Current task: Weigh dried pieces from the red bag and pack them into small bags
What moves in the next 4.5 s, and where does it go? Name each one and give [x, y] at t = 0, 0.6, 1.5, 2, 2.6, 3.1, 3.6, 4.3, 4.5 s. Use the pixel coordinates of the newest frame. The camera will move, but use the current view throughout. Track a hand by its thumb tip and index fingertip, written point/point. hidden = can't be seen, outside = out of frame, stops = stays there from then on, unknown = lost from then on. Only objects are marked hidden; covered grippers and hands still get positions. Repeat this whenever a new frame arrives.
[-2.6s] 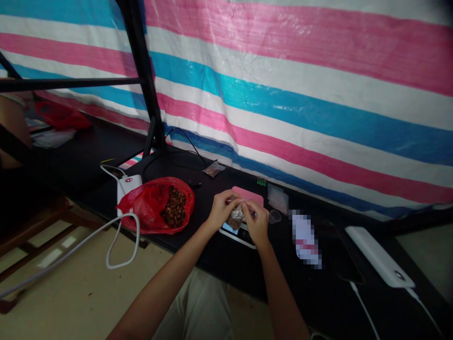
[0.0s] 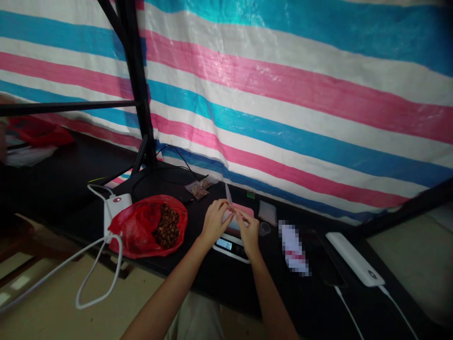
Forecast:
small clear zip bag: [229, 200] [228, 208] [230, 209] [235, 218] [238, 218] [236, 217] [233, 219] stops
left hand: [233, 214]/[233, 211] [233, 217]/[236, 219] [230, 217]/[232, 214] [238, 228]/[239, 204] [235, 223]/[236, 205] [235, 223]/[236, 206] [223, 209]/[220, 194] [202, 204]/[206, 200] [209, 216]/[211, 210]
right hand: [237, 212]/[233, 207] [236, 214]/[234, 212] [237, 213]/[236, 211] [239, 213]/[236, 209] [242, 211]/[241, 211] [235, 214]/[237, 213] [248, 214]/[252, 218] [209, 233]/[210, 229] [209, 235]/[208, 234]

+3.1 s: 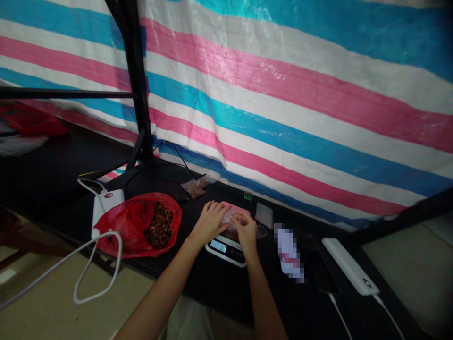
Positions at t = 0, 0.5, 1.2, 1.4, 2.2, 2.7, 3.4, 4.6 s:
small clear zip bag: [232, 217] [229, 220] [231, 221] [231, 221] [230, 232] [241, 231] [241, 215] [234, 198]
left hand: [231, 224]/[233, 207] [219, 209]/[217, 194] [198, 203]/[202, 199] [204, 216]/[207, 209] [230, 225]/[231, 229] [248, 223]/[247, 224] [247, 225]/[247, 204] [239, 207]/[235, 184]
right hand: [231, 215]/[233, 214] [244, 215]/[248, 219] [204, 233]/[205, 229] [203, 235]/[203, 234] [232, 229]/[231, 226] [250, 227]/[248, 224] [246, 213]/[248, 209] [258, 232]/[263, 219]

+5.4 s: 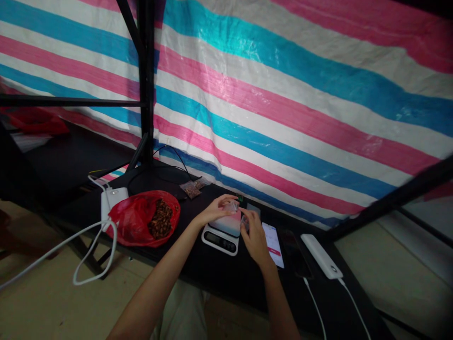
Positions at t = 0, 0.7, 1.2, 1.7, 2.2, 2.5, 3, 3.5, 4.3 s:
small clear zip bag: [231, 208] [230, 214] [229, 214] [227, 215] [229, 218] [229, 221] [225, 217] stops
small clear plastic cup: [246, 221] [240, 221] [240, 220] [243, 220] [243, 222] [251, 224] [235, 235] [163, 211] [170, 217]
red plastic bag of dried pieces: [147, 218] [147, 218] [147, 218] [147, 218] [147, 218] [147, 218] [147, 218] [156, 215] [167, 212]
left hand: [235, 213]/[237, 198] [235, 222]/[240, 205] [234, 220]/[239, 207] [228, 225]/[236, 211] [235, 225]/[240, 212] [236, 224]/[239, 211] [127, 243]/[122, 232] [144, 228]/[138, 216] [151, 212]/[157, 205]
right hand: [243, 225]/[239, 210] [236, 224]/[230, 218] [235, 221]/[231, 217] [238, 222]/[235, 220] [237, 223]/[235, 221] [244, 226]/[245, 214] [232, 240]/[238, 225] [164, 220]/[159, 205] [173, 220]/[169, 214]

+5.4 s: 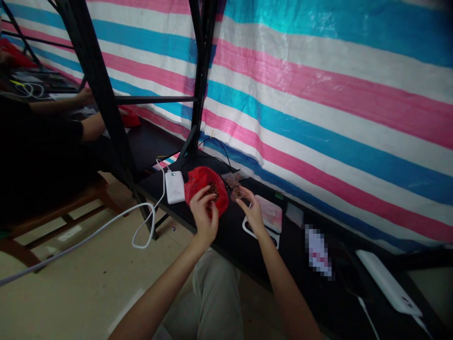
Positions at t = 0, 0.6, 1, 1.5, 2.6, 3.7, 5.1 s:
small clear plastic cup: [237, 195] [297, 218] [291, 211] [287, 201] [283, 199] [212, 194] [299, 212]
left hand: [214, 204]/[212, 193] [279, 218]/[282, 206] [280, 213]/[285, 199] [284, 210]/[286, 196] [264, 215]/[267, 202] unknown
right hand: [237, 199]/[240, 188] [296, 221]/[299, 213] [291, 215]/[292, 206] [295, 206]/[287, 197] [285, 203]/[282, 193] [218, 198]/[213, 197] [300, 214]/[298, 205]

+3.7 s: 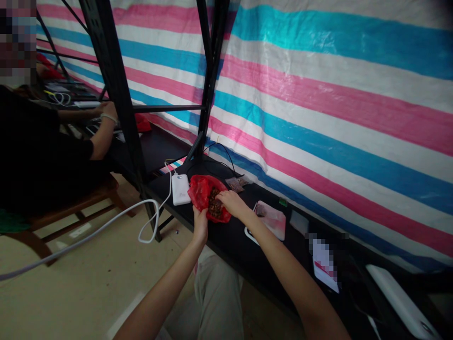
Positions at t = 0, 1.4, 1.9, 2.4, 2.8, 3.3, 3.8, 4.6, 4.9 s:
small clear zip bag: [270, 217] [275, 218] [279, 215] [277, 209] [276, 211] [268, 217] stops
small clear plastic cup: [216, 197] [302, 220] [301, 218] [290, 205] [293, 205] [262, 200] [215, 194] [212, 197] [209, 200]
right hand: [222, 202]/[217, 201] [303, 222]/[301, 212] [301, 223]/[301, 213] [298, 211]/[289, 203] [298, 210]/[292, 199] [264, 203]/[261, 193] [218, 193]/[214, 192] [216, 197]/[212, 197] [214, 204]/[208, 202]

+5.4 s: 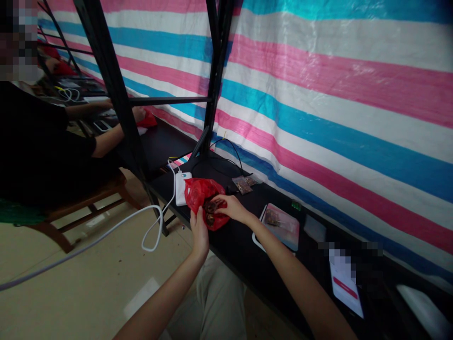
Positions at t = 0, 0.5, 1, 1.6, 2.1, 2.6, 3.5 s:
small clear plastic cup: [212, 206] [222, 200] [304, 228] [311, 242] [311, 241] [311, 240] [312, 220]
red plastic bag of dried pieces: [206, 202] [205, 203] [206, 202] [207, 203] [208, 202] [215, 209] [215, 209]
left hand: [201, 206]/[199, 200] [210, 218]/[218, 212] [214, 209]/[217, 209] [213, 203]/[211, 201] [209, 203]/[209, 199] [244, 216]/[252, 209] [299, 229]/[301, 214]
right hand: [215, 212]/[210, 204] [226, 208]/[225, 196] [302, 233]/[304, 221] [310, 247]/[313, 236] [310, 247]/[312, 235] [309, 245]/[311, 233] [317, 227]/[310, 213]

